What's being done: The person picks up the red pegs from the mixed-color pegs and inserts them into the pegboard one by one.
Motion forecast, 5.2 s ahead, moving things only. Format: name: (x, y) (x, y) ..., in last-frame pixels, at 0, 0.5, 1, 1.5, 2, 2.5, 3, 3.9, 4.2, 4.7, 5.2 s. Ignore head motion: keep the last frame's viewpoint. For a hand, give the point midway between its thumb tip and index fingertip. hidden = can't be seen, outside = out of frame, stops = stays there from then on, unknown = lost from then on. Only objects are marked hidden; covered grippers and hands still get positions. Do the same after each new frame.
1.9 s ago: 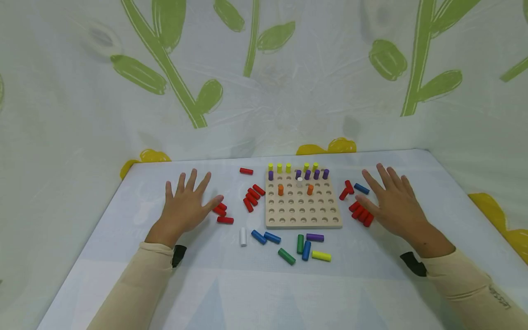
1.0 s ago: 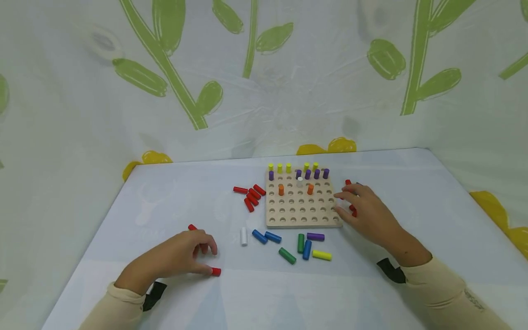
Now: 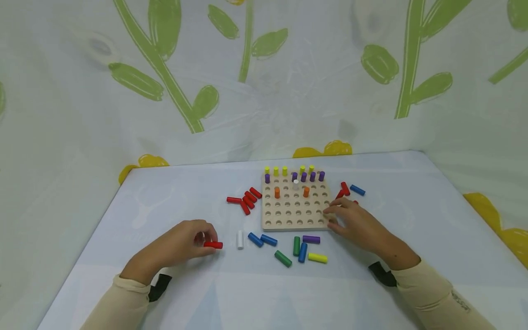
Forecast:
red peg: (214, 245) (221, 225) (230, 207) (240, 195) (249, 191) (257, 191) (263, 198) (266, 205) (267, 206) stops
left hand: (213, 251) (221, 231) (232, 210) (242, 196) (250, 193) (259, 194) (264, 202) (267, 207) (267, 208) stops

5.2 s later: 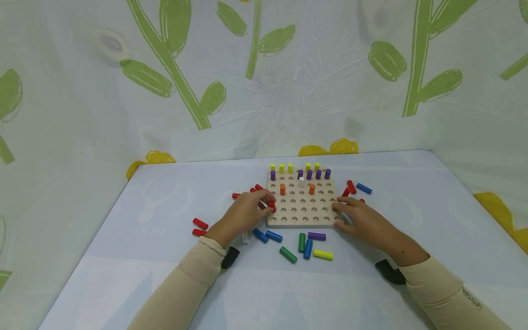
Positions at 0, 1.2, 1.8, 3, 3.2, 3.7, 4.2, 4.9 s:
red peg: (200, 233) (200, 233) (200, 233) (203, 233) (204, 231) (208, 226) (215, 219) (230, 209)
left hand: (274, 209) (266, 199) (222, 212) (200, 237) (202, 236) (208, 232) (214, 226) (231, 216)

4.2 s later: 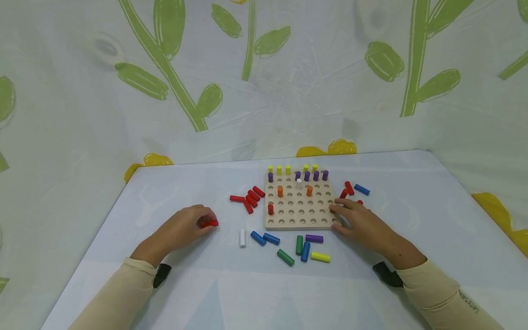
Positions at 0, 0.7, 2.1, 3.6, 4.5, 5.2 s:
red peg: (211, 223) (226, 213) (261, 202) (268, 213) (269, 217) (270, 217)
left hand: (212, 229) (228, 219) (263, 206) (269, 218) (271, 221) (271, 222)

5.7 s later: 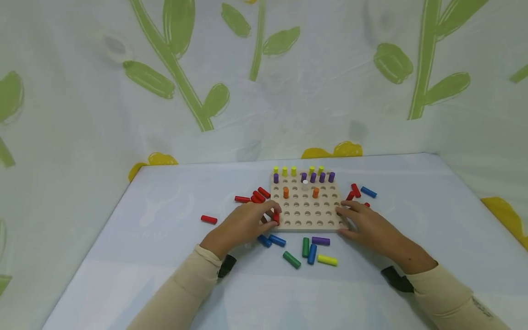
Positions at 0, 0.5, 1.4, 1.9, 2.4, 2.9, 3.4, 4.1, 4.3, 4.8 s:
red peg: (209, 219) (209, 219) (209, 219) (209, 219) (209, 220) (211, 219) (218, 213) (239, 208) (246, 206) (258, 196)
left hand: (277, 223) (262, 210) (223, 214) (211, 222) (211, 223) (211, 225) (219, 218) (240, 212) (246, 210) (255, 200)

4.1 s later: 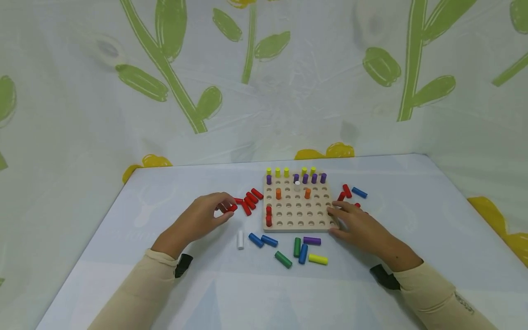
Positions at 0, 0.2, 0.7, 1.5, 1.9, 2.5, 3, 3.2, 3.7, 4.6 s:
red peg: (230, 209) (237, 207) (248, 197) (263, 194) (271, 195) (277, 200) (278, 205) stops
left hand: (233, 213) (238, 211) (247, 201) (263, 198) (271, 199) (278, 205) (279, 209) stops

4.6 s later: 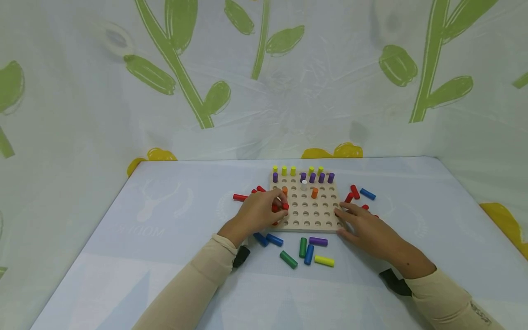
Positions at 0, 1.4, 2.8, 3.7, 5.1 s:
left hand: (285, 211) (284, 215) (260, 190) (244, 199) (244, 196)

